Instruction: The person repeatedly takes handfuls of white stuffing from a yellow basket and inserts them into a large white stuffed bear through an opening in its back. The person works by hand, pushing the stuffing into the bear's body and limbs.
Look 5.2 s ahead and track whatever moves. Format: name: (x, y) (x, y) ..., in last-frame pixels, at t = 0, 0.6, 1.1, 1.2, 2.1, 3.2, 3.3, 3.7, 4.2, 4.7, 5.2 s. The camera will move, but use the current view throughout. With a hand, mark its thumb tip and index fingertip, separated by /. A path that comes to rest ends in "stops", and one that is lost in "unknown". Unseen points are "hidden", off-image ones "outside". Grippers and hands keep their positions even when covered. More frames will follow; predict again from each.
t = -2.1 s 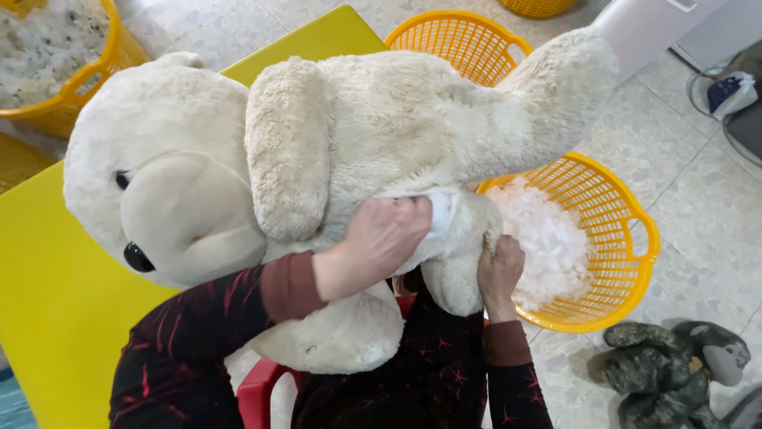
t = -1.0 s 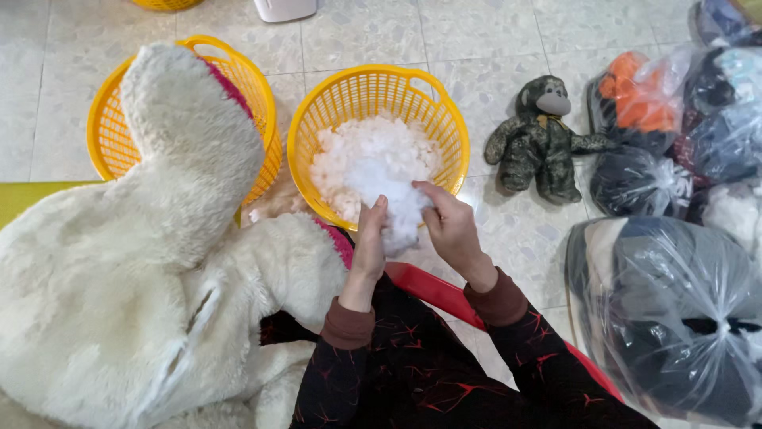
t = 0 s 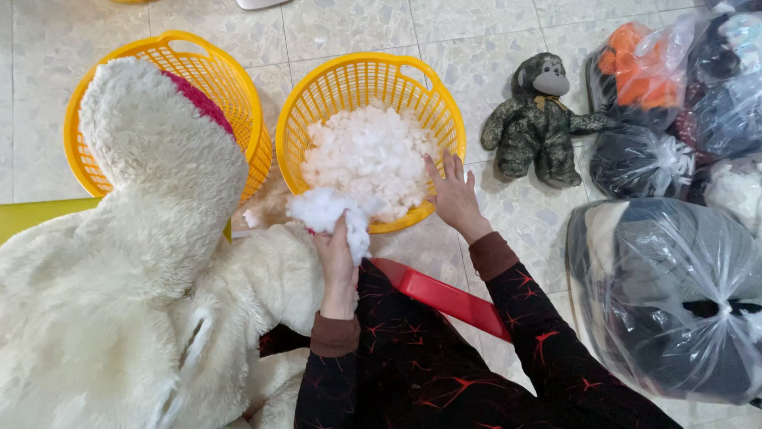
clump of white stuffing: (333, 214) (354, 214) (353, 202) (371, 186) (429, 168) (446, 172) (446, 172) (431, 174) (441, 180) (403, 188) (355, 211)
left hand: (344, 215)/(346, 205) (367, 221)/(365, 203) (362, 209)/(360, 190) (378, 201)/(384, 185) (385, 167)/(386, 161) (380, 162)/(370, 161) (372, 166)/(362, 148) (419, 191)/(406, 168) (361, 160)/(345, 133) (399, 197)/(389, 180) (354, 211)/(351, 199)
right hand: (428, 197)/(426, 153) (428, 211)/(424, 205) (387, 217)/(391, 155) (377, 220)/(388, 164) (431, 171)/(446, 149) (438, 174)/(444, 157) (437, 175)/(443, 158) (431, 177)/(433, 163) (434, 180)/(433, 167) (414, 183)/(406, 160) (382, 153)/(405, 112)

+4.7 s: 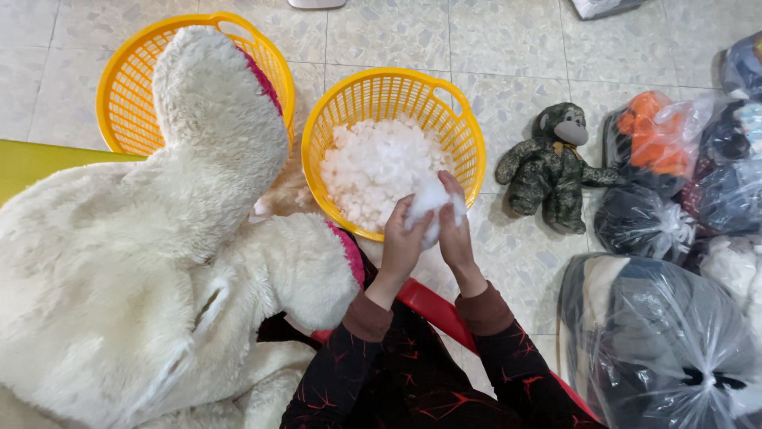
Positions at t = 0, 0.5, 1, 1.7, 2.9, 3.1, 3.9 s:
clump of white stuffing: (433, 205) (384, 218) (411, 241) (397, 233) (371, 225) (362, 227) (345, 213)
left hand: (428, 213)/(421, 196) (384, 217)/(382, 205) (422, 248)/(423, 243) (394, 222)/(397, 224) (357, 216)/(359, 210) (347, 219)/(350, 213) (352, 216)/(341, 213)
right hand: (447, 202)/(442, 179) (417, 169)/(446, 135) (425, 201)/(422, 202) (403, 231)/(398, 212) (429, 194)/(421, 185) (419, 142)/(428, 120) (431, 156)/(442, 140)

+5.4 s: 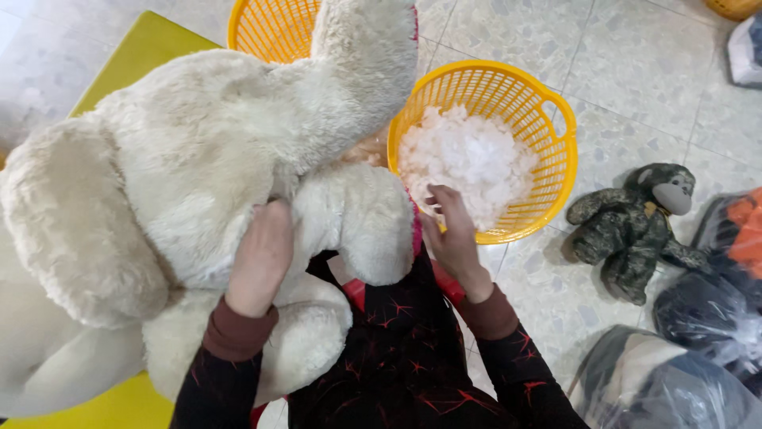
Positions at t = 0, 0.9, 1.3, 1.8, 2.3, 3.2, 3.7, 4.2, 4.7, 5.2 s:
large white stuffed bear: (190, 179) (196, 181) (199, 174) (199, 178) (192, 173) (198, 179) (201, 176) (206, 180) stops
clump of white stuffing: hidden hidden hidden hidden (283, 229) (270, 227) (275, 225) (198, 277) (421, 193) (448, 195)
left hand: (286, 214)/(291, 194) (315, 214)/(308, 220) (322, 205)/(329, 208) (315, 217)/(310, 213) (286, 246)/(258, 225) (267, 246)/(275, 226) (262, 229)/(269, 216) (169, 287)/(167, 269) (410, 194)/(413, 175) (453, 187)/(452, 181)
right hand: (421, 216)/(430, 188) (385, 209)/(400, 177) (379, 205)/(376, 199) (383, 193)/(378, 186) (376, 192)/(376, 182) (300, 236)/(281, 220) (296, 221)/(293, 215) (308, 206)/(306, 207) (473, 176)/(455, 141) (569, 193)/(570, 174)

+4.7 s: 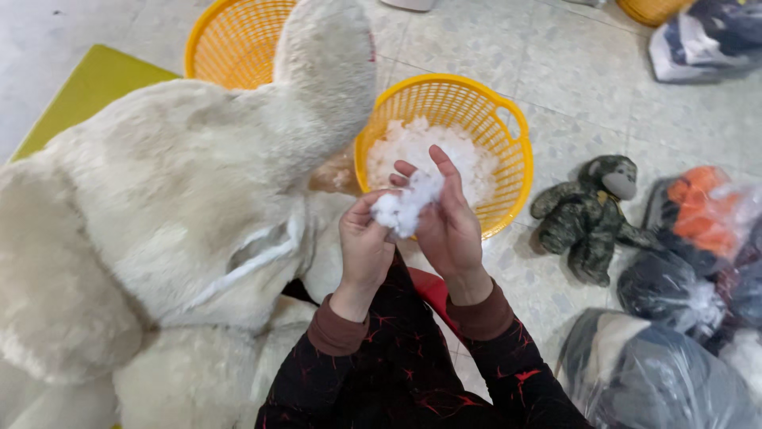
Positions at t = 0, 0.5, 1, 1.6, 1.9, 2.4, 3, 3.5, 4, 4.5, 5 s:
clump of white stuffing: (405, 204) (429, 202) (449, 209) (443, 213) (443, 204) (426, 210) (426, 213) (411, 205) (424, 153) hidden hidden
left hand: (395, 206)/(395, 187) (433, 194)/(431, 188) (454, 206)/(458, 204) (435, 216)/(444, 194) (444, 213)/(439, 190) (419, 204)/(427, 194) (428, 210)/(433, 199) (404, 199)/(404, 189) (426, 154)/(417, 138) (413, 261)/(413, 239) (278, 245)/(274, 233)
right hand: (454, 184)/(433, 151) (543, 192)/(543, 174) (472, 205)/(473, 168) (519, 151)/(540, 122) (453, 219)/(458, 197) (520, 166)/(529, 151) (511, 184)/(512, 182) (451, 209)/(454, 185) (552, 156)/(559, 148) (477, 193)/(504, 154) (355, 237)/(355, 193)

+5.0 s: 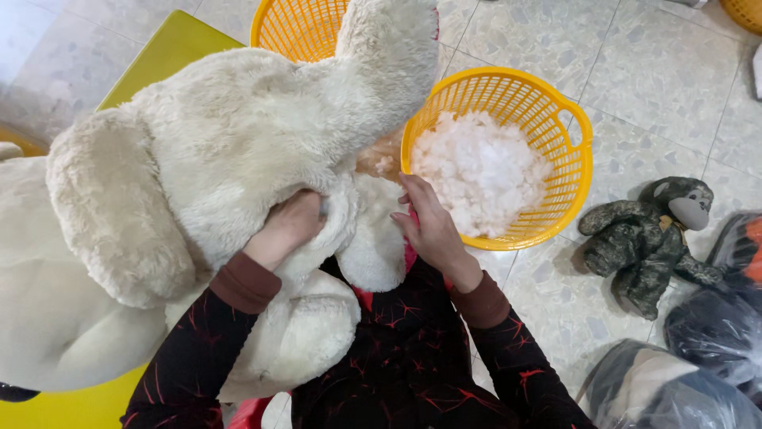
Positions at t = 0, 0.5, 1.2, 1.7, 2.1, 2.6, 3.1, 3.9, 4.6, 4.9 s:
large white stuffed bear: (220, 173) (221, 165) (235, 166) (220, 163) stops
clump of white stuffing: hidden (312, 217) (256, 237) (391, 209) (484, 204) (508, 218) (464, 214) (449, 204) (487, 216) (454, 208)
left hand: (319, 216)/(317, 203) (293, 230)/(299, 214) (249, 243)/(245, 248) (393, 223)/(392, 195) (487, 193)/(491, 178) (502, 203)/(500, 219) (457, 201)/(468, 205) (450, 196)/(454, 189) (475, 214)/(479, 207) (458, 210)/(453, 197)
right hand: (395, 218)/(403, 174) (357, 248)/(364, 195) (310, 226)/(303, 210) (420, 219)/(430, 181) (494, 219)/(505, 194) (576, 213)/(570, 215) (618, 165)/(629, 159) (624, 219)/(622, 216) (542, 220)/(536, 221) (632, 195)/(636, 188)

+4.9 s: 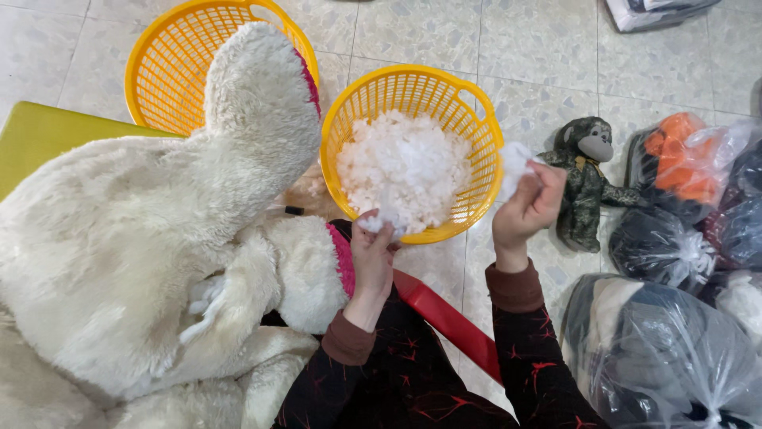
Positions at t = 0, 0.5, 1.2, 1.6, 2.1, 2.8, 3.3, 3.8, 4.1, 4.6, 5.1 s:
large white stuffed bear: (125, 253) (125, 253) (125, 253) (143, 264) (130, 266) (125, 256) stops
clump of white stuffing: hidden hidden hidden hidden (211, 319) (339, 255) (374, 213) (400, 215) (392, 216) (405, 218) (389, 236)
left hand: (385, 223)/(377, 211) (396, 221)/(397, 218) (272, 280)/(272, 260) (246, 285)/(254, 278) (206, 328)/(192, 326) (343, 267)/(316, 242) (378, 207)/(378, 197) (392, 212)/(394, 207) (382, 210)/(390, 207) (412, 228)/(404, 227) (405, 230)/(402, 236)
right hand: (527, 169)/(529, 161) (434, 224)/(429, 217) (432, 220)/(441, 176) (280, 307)/(263, 264) (273, 314)/(253, 267) (364, 251)/(358, 229) (514, 201)/(515, 199) (412, 235)/(415, 194) (480, 220)/(477, 220) (432, 221)/(432, 193) (536, 195)/(531, 190)

